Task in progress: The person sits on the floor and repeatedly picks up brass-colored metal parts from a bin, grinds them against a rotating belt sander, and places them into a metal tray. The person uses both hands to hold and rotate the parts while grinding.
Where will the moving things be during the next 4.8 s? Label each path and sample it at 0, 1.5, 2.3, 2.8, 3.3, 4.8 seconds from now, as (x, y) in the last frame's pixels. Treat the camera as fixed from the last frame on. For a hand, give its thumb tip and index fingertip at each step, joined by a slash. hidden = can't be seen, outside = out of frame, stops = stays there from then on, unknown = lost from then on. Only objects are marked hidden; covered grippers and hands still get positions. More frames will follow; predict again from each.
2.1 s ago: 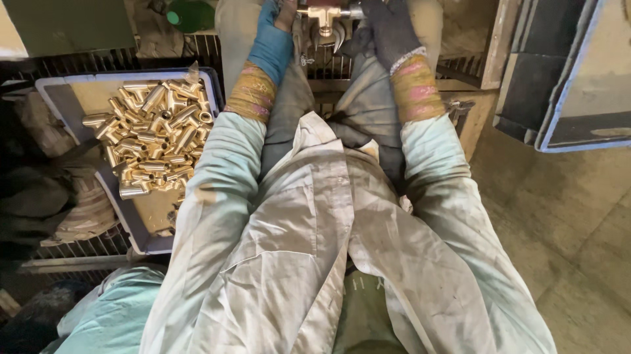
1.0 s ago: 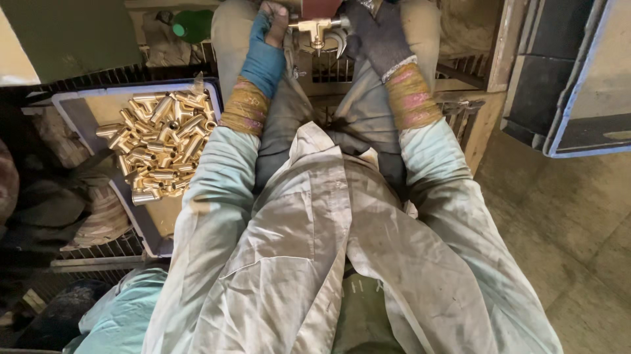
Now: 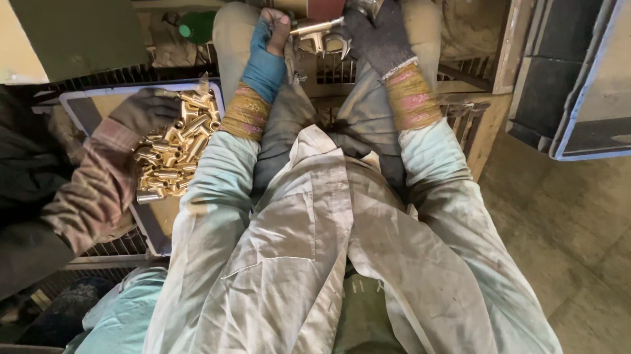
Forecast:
short steel holding rod: (337, 22) (356, 24) (346, 28) (340, 31) hidden (338, 80)
left hand: (286, 19)/(285, 24) (290, 10)/(297, 5) (290, 13)/(296, 8) (289, 18)/(295, 10) (284, 13)/(286, 17) (177, 194)/(174, 196)
right hand: (350, 14)/(355, 13) (356, 35)/(357, 29) (355, 32)/(347, 22) (352, 25)/(353, 30) (346, 34)/(343, 24) (330, 94)/(333, 75)

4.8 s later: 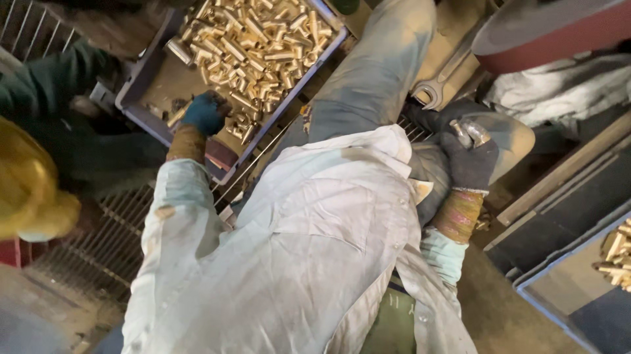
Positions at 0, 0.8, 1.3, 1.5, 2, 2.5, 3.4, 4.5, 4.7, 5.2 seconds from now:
brass tee fitting: hidden hidden hidden (591, 227) (602, 255) (453, 206) (443, 136) (456, 103) stops
short steel holding rod: (460, 134) hidden hidden hidden hidden (484, 218) (471, 164) (481, 122) (475, 119) (473, 118)
left hand: (227, 105)/(220, 104) (342, 71)/(362, 48) (370, 69)/(372, 52) (372, 76)/(374, 54) (432, 95)/(432, 80) (453, 210)/(464, 192) (432, 114)/(430, 103) (442, 77)/(437, 80) (439, 77)/(435, 80) (437, 73)/(438, 74)

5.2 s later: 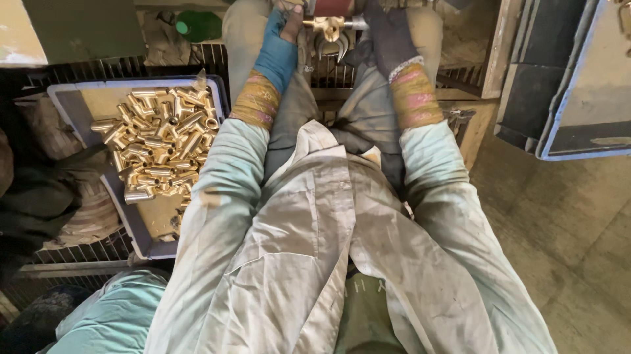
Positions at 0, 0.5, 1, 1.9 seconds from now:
right hand: (368, 18)/(364, 19) (360, 27)/(360, 13) (359, 10)/(352, 21) (354, 18)/(353, 13)

